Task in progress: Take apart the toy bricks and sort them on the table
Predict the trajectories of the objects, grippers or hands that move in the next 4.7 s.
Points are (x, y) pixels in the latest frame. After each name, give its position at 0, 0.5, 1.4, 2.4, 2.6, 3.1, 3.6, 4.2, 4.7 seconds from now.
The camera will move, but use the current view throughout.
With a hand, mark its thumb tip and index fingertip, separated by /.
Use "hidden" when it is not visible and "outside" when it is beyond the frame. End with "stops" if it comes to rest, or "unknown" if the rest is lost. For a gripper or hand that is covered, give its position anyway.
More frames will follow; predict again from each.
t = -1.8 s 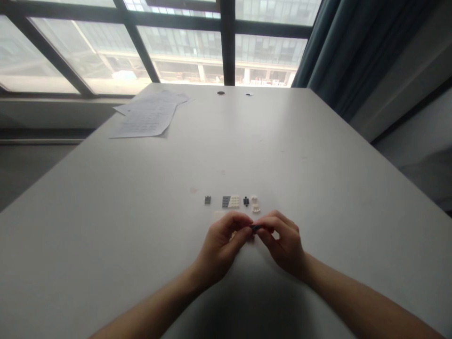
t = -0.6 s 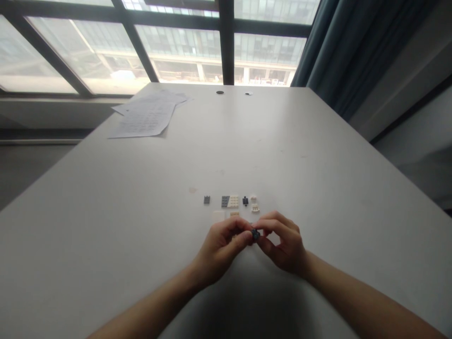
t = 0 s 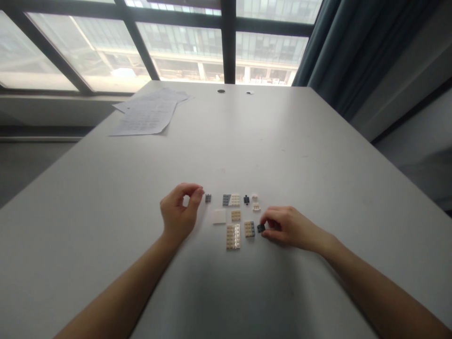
small gray square plate: (208, 198) (208, 198) (208, 198) (207, 197) (208, 195) (269, 171) (278, 173) (288, 175) (287, 175)
small white brick: (255, 198) (255, 198) (255, 198) (294, 176) (295, 176) (296, 175) (295, 175) hidden hidden
left hand: (201, 191)/(200, 191) (194, 184)/(192, 186) (195, 186)/(195, 186) (208, 200)/(210, 195) (209, 197)/(210, 193) (269, 175)/(268, 173) (286, 178)/(284, 176) stops
right hand: (267, 232)/(263, 229) (266, 229)/(262, 225) (266, 205)/(264, 198) (296, 176)/(295, 174) (296, 177)/(296, 172) (295, 176)/(294, 173) (295, 176)/(294, 172) (293, 179)/(288, 177) (293, 179)/(287, 177)

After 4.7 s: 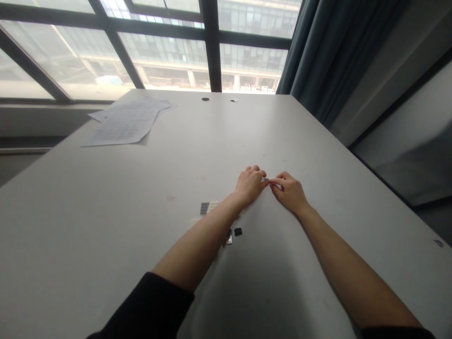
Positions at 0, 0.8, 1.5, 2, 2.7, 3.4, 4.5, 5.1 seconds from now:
gray wedge plate: (204, 207) (204, 208) (205, 205) (206, 205) (201, 201) (264, 194) (266, 190) (266, 191)
cream wedge plate: (213, 204) (213, 204) (213, 204) (214, 207) (214, 206) (274, 193) stops
left hand: (268, 181)/(266, 178) (206, 216)/(209, 204) (205, 209)/(207, 203) (204, 210)/(208, 202) (202, 207)/(203, 200) (266, 198)/(263, 194) (267, 194)/(267, 189) (264, 190)/(261, 182)
right hand: (273, 184)/(268, 182) (274, 183)/(271, 180) (274, 183)/(271, 181) (217, 214)/(217, 202) (212, 212)/(214, 204) (274, 197)/(273, 192) (275, 195)/(271, 188) (275, 193)/(273, 185)

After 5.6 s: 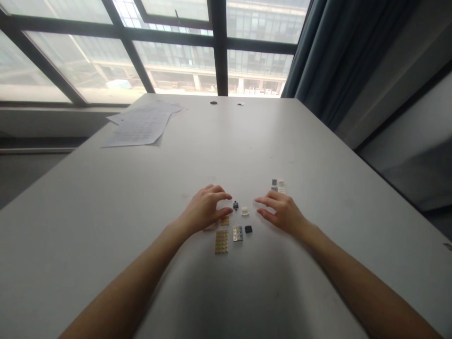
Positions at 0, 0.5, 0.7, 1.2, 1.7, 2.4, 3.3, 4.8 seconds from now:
dark gray square brick: (249, 229) (249, 229) (249, 229) (249, 229) (249, 229) (249, 229) (249, 229) (286, 211)
black cross-shaped brick: (235, 204) (238, 202) (243, 197) (265, 190) stops
small white brick: (245, 212) (253, 209) (263, 206) (279, 203) (280, 202) hidden hidden (281, 204)
tan and gray plate: (237, 234) (237, 234) (237, 234) (237, 234) (237, 234) (237, 234) (237, 234) (268, 203)
left hand: (231, 209)/(232, 202) (235, 203)/(237, 200) (241, 198)/(243, 196) (262, 190)/(265, 189) (263, 190)/(264, 189) (261, 190)/(265, 189) (238, 216)/(238, 207) (272, 210)/(266, 203)
right hand: (260, 209)/(256, 202) (255, 214)/(252, 213) (264, 211)/(263, 212) (283, 206)/(280, 207) (284, 204)/(281, 205) (274, 203)/(268, 195) (256, 228)/(251, 218) (291, 214)/(290, 215)

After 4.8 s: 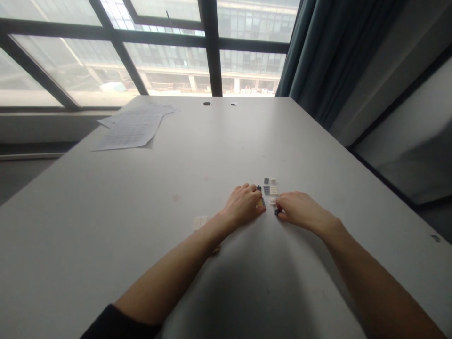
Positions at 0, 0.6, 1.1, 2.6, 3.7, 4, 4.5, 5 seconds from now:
flat white plate: (201, 222) (201, 222) (199, 225) (199, 221) (249, 197) stops
large tan plate: (213, 243) (213, 243) (214, 243) (220, 244) (265, 228) (265, 229) (265, 224) (265, 224)
left hand: (265, 209)/(259, 203) (202, 226)/(206, 211) (202, 231)/(205, 218) (200, 226)/(200, 217) (253, 205)/(254, 193) (259, 239)/(259, 221) (264, 235)/(259, 219) (239, 226)/(239, 207)
right hand: (283, 212)/(282, 213) (241, 240)/(242, 229) (217, 257)/(215, 229) (217, 256)/(216, 238) (264, 238)/(262, 216) (273, 238)/(271, 219) (268, 233)/(269, 219) (272, 228)/(274, 210)

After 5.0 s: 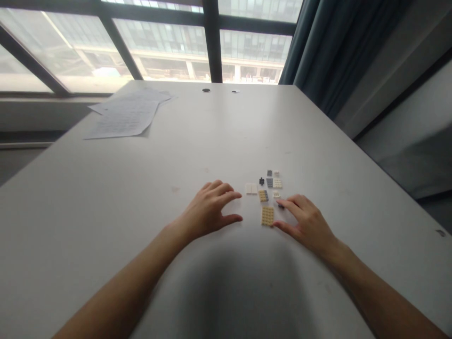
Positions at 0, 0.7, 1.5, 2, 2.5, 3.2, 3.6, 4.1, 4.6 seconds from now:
large tan plate: (268, 217) (268, 218) (268, 218) (268, 217) (268, 217) (268, 217) (268, 217) (269, 219) (230, 216)
small tan plate: (217, 215) (221, 214) (257, 204) (258, 206) (258, 206) (258, 206) (258, 206) hidden hidden
left hand: (241, 218)/(241, 199) (220, 216)/(222, 212) (261, 209)/(257, 203) (222, 207)/(222, 201) unknown
right hand: (275, 221)/(277, 202) (265, 224)/(263, 213) (262, 220)/(260, 211) (278, 213)/(275, 210) (278, 274)/(265, 198) (236, 304)/(216, 239) (231, 293)/(219, 244) (273, 189)/(273, 169) (223, 190)/(224, 174)

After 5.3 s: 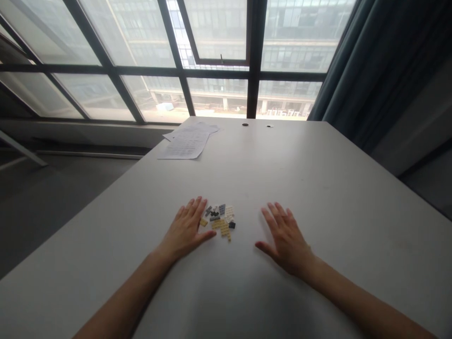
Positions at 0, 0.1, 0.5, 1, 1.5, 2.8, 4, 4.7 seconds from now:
dark gray square brick: (232, 225) (232, 225) (231, 225) (222, 220) (213, 216) (213, 211) stops
large tan plate: (222, 228) (222, 228) (222, 228) (202, 218) (201, 221) (202, 211) stops
left hand: (214, 231)/(208, 201) (218, 232)/(215, 202) (214, 236)/(216, 213) (198, 225)/(198, 204) (205, 227)/(201, 203) (188, 201)/(187, 191) (203, 210)/(204, 208) (196, 216)/(198, 209)
right hand: (255, 243)/(260, 211) (272, 250)/(278, 218) (221, 248)/(232, 210) (196, 234)/(196, 197) (210, 225)/(213, 199) (216, 206)/(216, 192) (241, 216)/(237, 206) (248, 225)/(243, 215)

